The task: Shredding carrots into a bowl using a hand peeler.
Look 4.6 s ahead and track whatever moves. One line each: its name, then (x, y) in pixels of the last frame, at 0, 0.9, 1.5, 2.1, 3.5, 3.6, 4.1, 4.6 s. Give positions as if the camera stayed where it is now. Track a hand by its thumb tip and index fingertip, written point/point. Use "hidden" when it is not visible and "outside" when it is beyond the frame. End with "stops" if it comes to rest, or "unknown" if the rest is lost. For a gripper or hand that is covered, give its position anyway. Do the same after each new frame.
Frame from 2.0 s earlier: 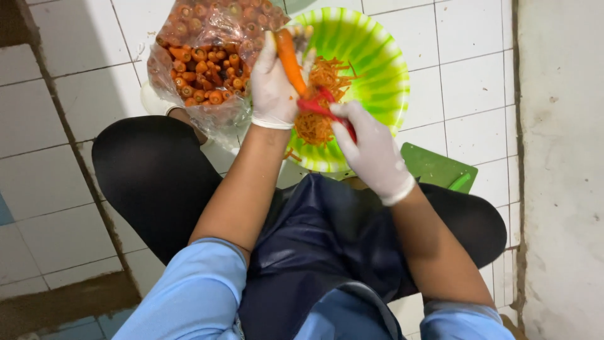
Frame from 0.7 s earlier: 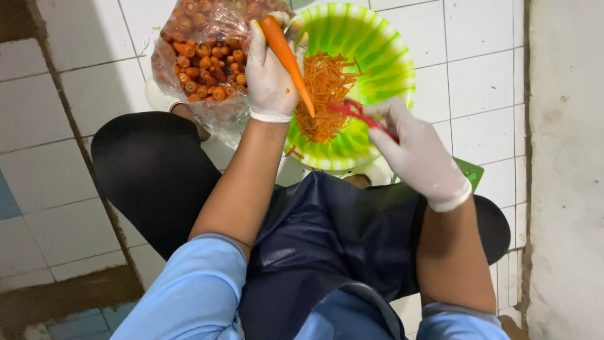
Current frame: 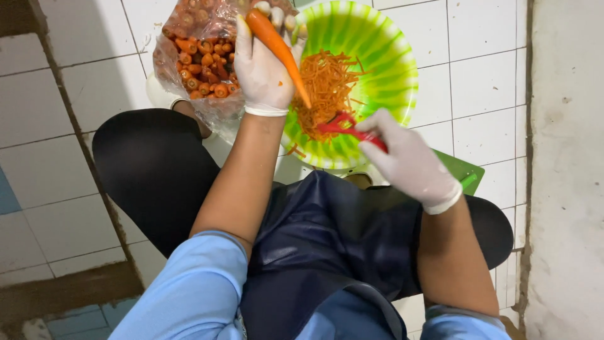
long orange carrot: (282, 54) (288, 58) (294, 60) (313, 75) (297, 63) (309, 70) (299, 62) (314, 76)
red hand peeler: (350, 131) (343, 137) (327, 107) (327, 69) (356, 108) (352, 83) (340, 128) (335, 78)
left hand: (239, 21)/(263, 13) (250, 25)/(271, 19) (259, 29)/(279, 22) (283, 32)/(304, 33) (264, 24)/(284, 22) (282, 31)/(300, 30) (267, 26)/(284, 24) (284, 33)/(308, 30)
right hand: (365, 149)/(362, 132) (359, 150)/(357, 135) (338, 129)/(337, 112) (337, 98)/(340, 75) (368, 129)/(366, 110) (361, 110)/(363, 85) (356, 147)/(352, 131) (345, 105)/(348, 80)

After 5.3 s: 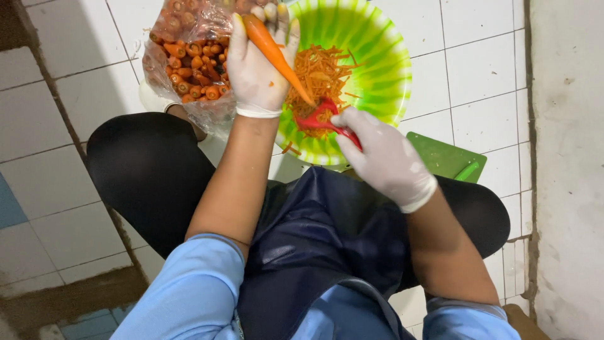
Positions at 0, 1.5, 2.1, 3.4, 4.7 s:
long orange carrot: (277, 58) (306, 73) (390, 57) (271, 44) (274, 39)
red hand peeler: (328, 124) (391, 77) (460, 54) (335, 115) (335, 119)
left hand: (236, 19)/(256, 19) (286, 29)/(310, 32) (336, 60)/(364, 55) (248, 28)/(261, 24) (246, 23)/(263, 20)
right hand: (344, 141)/(339, 125) (397, 104)/(403, 48) (433, 54)/(435, 30) (350, 129)/(344, 113) (351, 133)/(346, 117)

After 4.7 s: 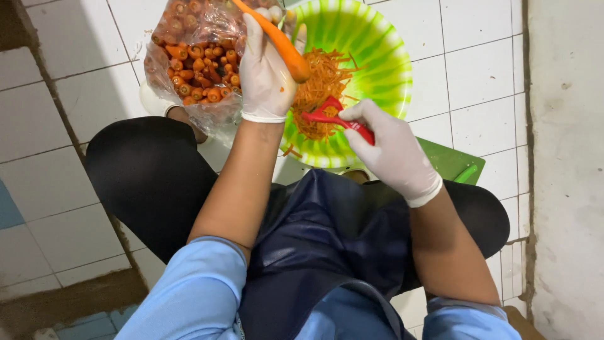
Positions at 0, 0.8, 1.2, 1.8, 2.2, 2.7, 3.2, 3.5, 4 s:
long orange carrot: (277, 39) (275, 34) (287, 43) (292, 55) (293, 52) (297, 55) (294, 55) (276, 52) (288, 54)
red hand peeler: (337, 120) (343, 104) (327, 93) (345, 83) (322, 91) (326, 86) (332, 88) (325, 110) (321, 95)
left hand: (250, 22)/(267, 20) (244, 15)/(261, 8) (264, 23)/(280, 12) (285, 35)/(297, 31) (272, 26)/(287, 21) (277, 28)/(291, 23) (273, 25)/(285, 22) (251, 23)/(262, 16) (273, 27)/(277, 24)
right hand: (353, 134)/(348, 118) (355, 124)/(352, 106) (340, 115)/(338, 96) (363, 108)/(360, 86) (332, 116)/(331, 95) (338, 111)/(338, 90) (342, 111)/(343, 91) (338, 131)/(334, 115) (332, 117)/(330, 98)

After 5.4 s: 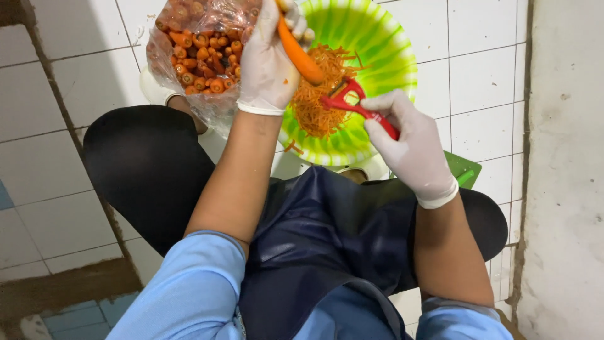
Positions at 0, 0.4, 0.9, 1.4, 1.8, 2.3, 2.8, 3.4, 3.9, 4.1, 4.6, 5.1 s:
long orange carrot: (293, 48) (293, 52) (305, 54) (306, 53) (298, 50) (296, 54) (264, 47) hidden hidden hidden hidden hidden
red hand peeler: (358, 107) (343, 101) (336, 88) (339, 82) (365, 103) (352, 95) (352, 112) (327, 124) (329, 99) (328, 109) stops
left hand: (269, 6)/(286, 9) (273, 12)/(288, 15) (286, 21)/(304, 17) (287, 18)/(302, 16) (269, 15)/(279, 8) (269, 17)/(285, 16) (224, 19)/(243, 16) (193, 15)/(203, 7) unknown
right hand: (370, 126)/(366, 109) (355, 122)/(352, 106) (348, 110)/(345, 92) (351, 106)/(349, 83) (376, 119)/(371, 103) (364, 114)/(357, 101) (364, 120)/(363, 111) (340, 132)/(341, 125) (344, 117)/(331, 99) (342, 121)/(335, 104) stops

